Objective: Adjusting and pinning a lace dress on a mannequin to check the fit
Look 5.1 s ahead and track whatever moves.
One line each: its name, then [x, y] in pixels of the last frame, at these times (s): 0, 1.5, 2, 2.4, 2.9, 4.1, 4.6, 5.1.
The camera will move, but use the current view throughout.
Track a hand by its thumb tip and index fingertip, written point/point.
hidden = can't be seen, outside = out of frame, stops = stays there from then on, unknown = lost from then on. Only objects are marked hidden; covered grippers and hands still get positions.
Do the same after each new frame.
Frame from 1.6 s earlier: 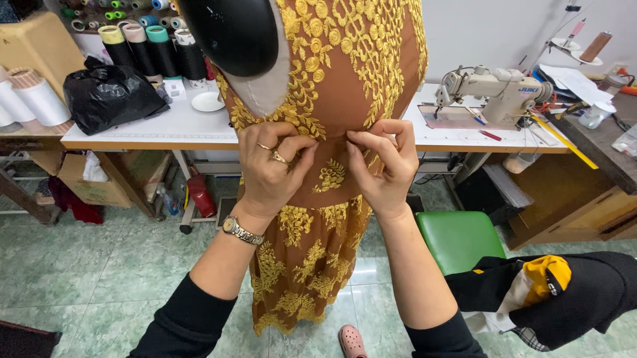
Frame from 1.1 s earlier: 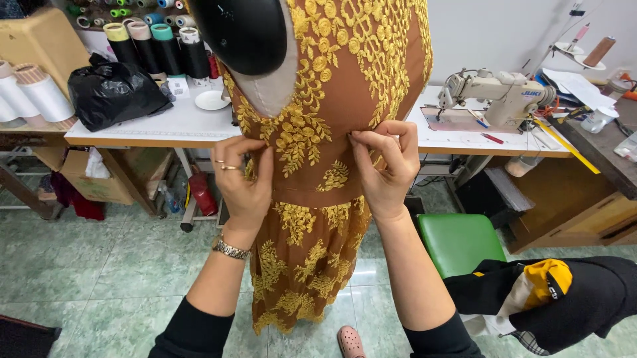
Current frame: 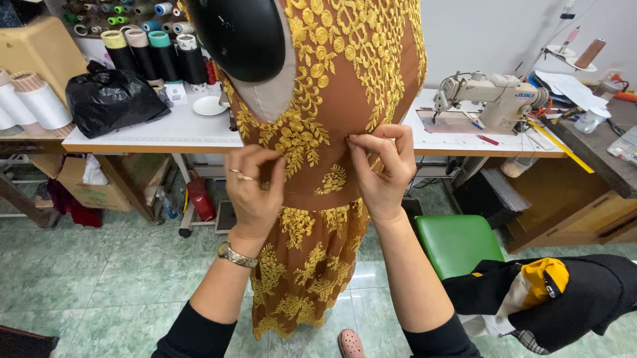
brown dress with gold lace: [317, 167] [344, 170] [347, 170] [354, 167] [352, 171] [349, 175] [346, 177] [351, 179]
left hand: [284, 158]/[281, 155] [372, 176]/[362, 160] [362, 175]/[357, 147] [373, 175]/[358, 154] [359, 177]/[356, 161] [314, 151]/[312, 150] [312, 166]/[314, 165] [330, 156]/[338, 146]
right hand: [354, 135]/[354, 136] [433, 162]/[429, 158] [448, 163]/[444, 157] [448, 164]/[444, 159] [409, 150]/[421, 142] [358, 141]/[365, 142] stops

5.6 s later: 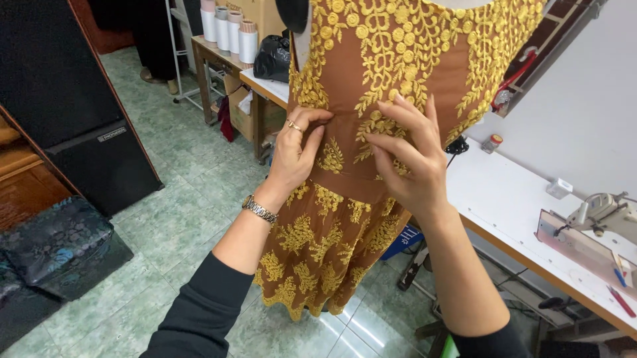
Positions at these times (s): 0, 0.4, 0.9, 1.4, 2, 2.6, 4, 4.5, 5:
brown dress with gold lace: [353, 169] [360, 171] [361, 171] [361, 171] [361, 171] [362, 171] [369, 170] [381, 167] [384, 164]
small sewing pin: hidden hidden [461, 236] [471, 249] [470, 254] hidden hidden hidden hidden
left hand: [321, 125]/[331, 114] [328, 138]/[329, 117] [337, 157]/[333, 133] [378, 186]/[387, 169] [355, 182]/[361, 165] [288, 147]/[282, 130] [369, 181]/[370, 175] [438, 173]/[444, 162] [437, 173]/[441, 158]
right hand: [374, 142]/[367, 139] [433, 197]/[429, 190] [466, 244]/[461, 236] [475, 257]/[470, 249] [474, 261]/[469, 252] [417, 188]/[425, 179] [412, 181]/[415, 180] [416, 186]/[415, 187] [424, 186]/[420, 190]

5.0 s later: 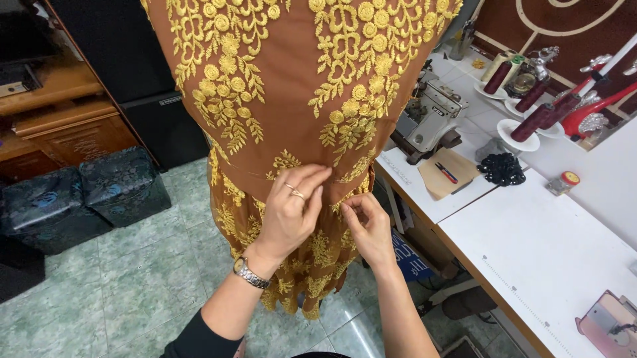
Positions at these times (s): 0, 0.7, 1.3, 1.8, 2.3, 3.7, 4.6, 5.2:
left hand: [319, 186]/[330, 169] [317, 187]/[331, 174] [325, 198]/[336, 189] [288, 175]/[304, 163] [308, 192]/[326, 183] [300, 200]/[314, 191] [288, 79]/[275, 16] [210, 91]/[173, 40]
right hand: [346, 204]/[343, 207] [347, 204]/[344, 207] [347, 207]/[343, 212] [346, 211]/[343, 215] [345, 211]/[342, 215] [345, 215]/[340, 219] [291, 101]/[282, 41] [278, 200]/[274, 180]

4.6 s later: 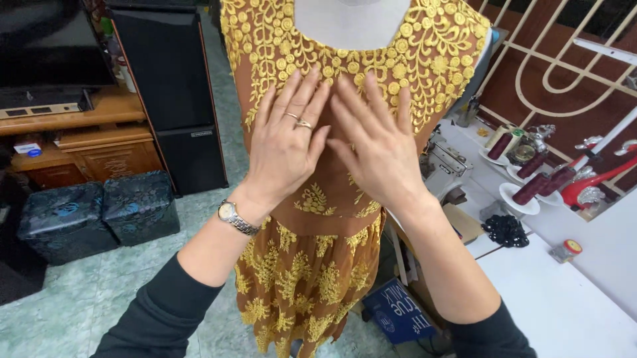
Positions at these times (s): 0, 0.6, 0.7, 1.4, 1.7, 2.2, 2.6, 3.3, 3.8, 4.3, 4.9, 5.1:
left hand: [327, 126]/[326, 82] [267, 127]/[249, 90] [270, 130]/[251, 91] [319, 165]/[335, 143] [315, 177]/[326, 153] [307, 216]/[330, 202] [282, 202]/[318, 192] [309, 214]/[329, 202] [338, 262]/[356, 257] [313, 340]/[326, 341] [292, 265]/[295, 243] [292, 257]/[296, 239]
right hand: [327, 142]/[328, 98] [305, 219]/[303, 202] [304, 224]/[300, 212] [342, 63]/[344, 60] [340, 124]/[337, 96] [401, 175]/[422, 142] [383, 196]/[392, 169] [362, 226]/[366, 205] [373, 245]/[365, 237] [363, 285]/[355, 293] [362, 254]/[354, 245] [364, 253]/[355, 249]

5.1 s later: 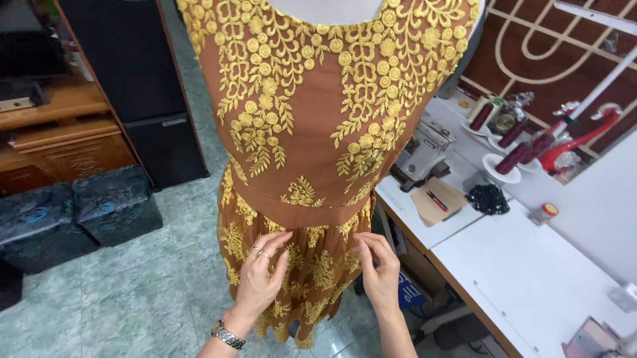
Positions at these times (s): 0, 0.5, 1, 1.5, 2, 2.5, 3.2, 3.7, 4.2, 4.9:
brown dress with gold lace: [302, 192] [302, 192] [302, 192] [305, 193] [317, 199] [343, 192] [346, 191] [348, 191] [342, 193] [356, 193]
small sewing pin: hidden hidden hidden hidden hidden [411, 151] [413, 120] [415, 121] [405, 122] [406, 122]
left hand: [286, 253]/[289, 234] [280, 240]/[280, 214] [280, 234]/[282, 214] [287, 232]/[281, 215] [334, 258]/[330, 239] [358, 252]/[351, 232] [356, 255]/[349, 238] [357, 257]/[350, 240] [410, 209]/[421, 197] [404, 141]/[403, 135]
right hand: [360, 243]/[350, 239] [361, 262]/[351, 262] [356, 246]/[356, 241] [349, 224]/[356, 219] [378, 200]/[381, 190] [414, 153]/[412, 154] [418, 123]/[411, 121] [420, 120]/[414, 123] [407, 125]/[403, 125] [411, 124]/[407, 125]

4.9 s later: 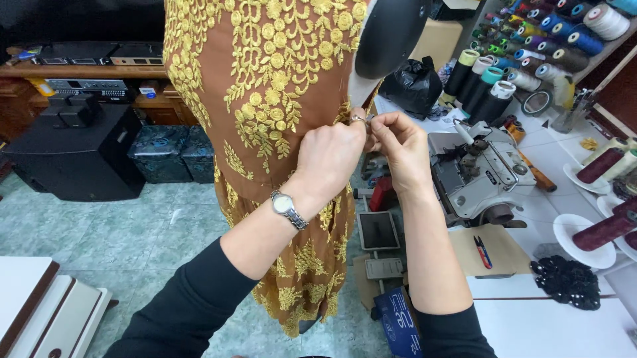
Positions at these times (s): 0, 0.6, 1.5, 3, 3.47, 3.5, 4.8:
brown dress with gold lace: [271, 174] [270, 173] [268, 172] [274, 178] [273, 177] [274, 177] [367, 263]
small sewing pin: [370, 119] [369, 120] [375, 120] [344, 177] [350, 174] [351, 175] outside
left hand: [346, 136]/[351, 129] [343, 138]/[351, 117] [343, 138]/[352, 112] [330, 218]/[333, 218] [329, 212]/[334, 210] [330, 211]/[334, 209] outside
right hand: [374, 122]/[372, 123] [370, 125]/[368, 125] [377, 124]/[375, 125] [347, 179]/[344, 179] [352, 178]/[348, 181] [352, 179]/[348, 182] outside

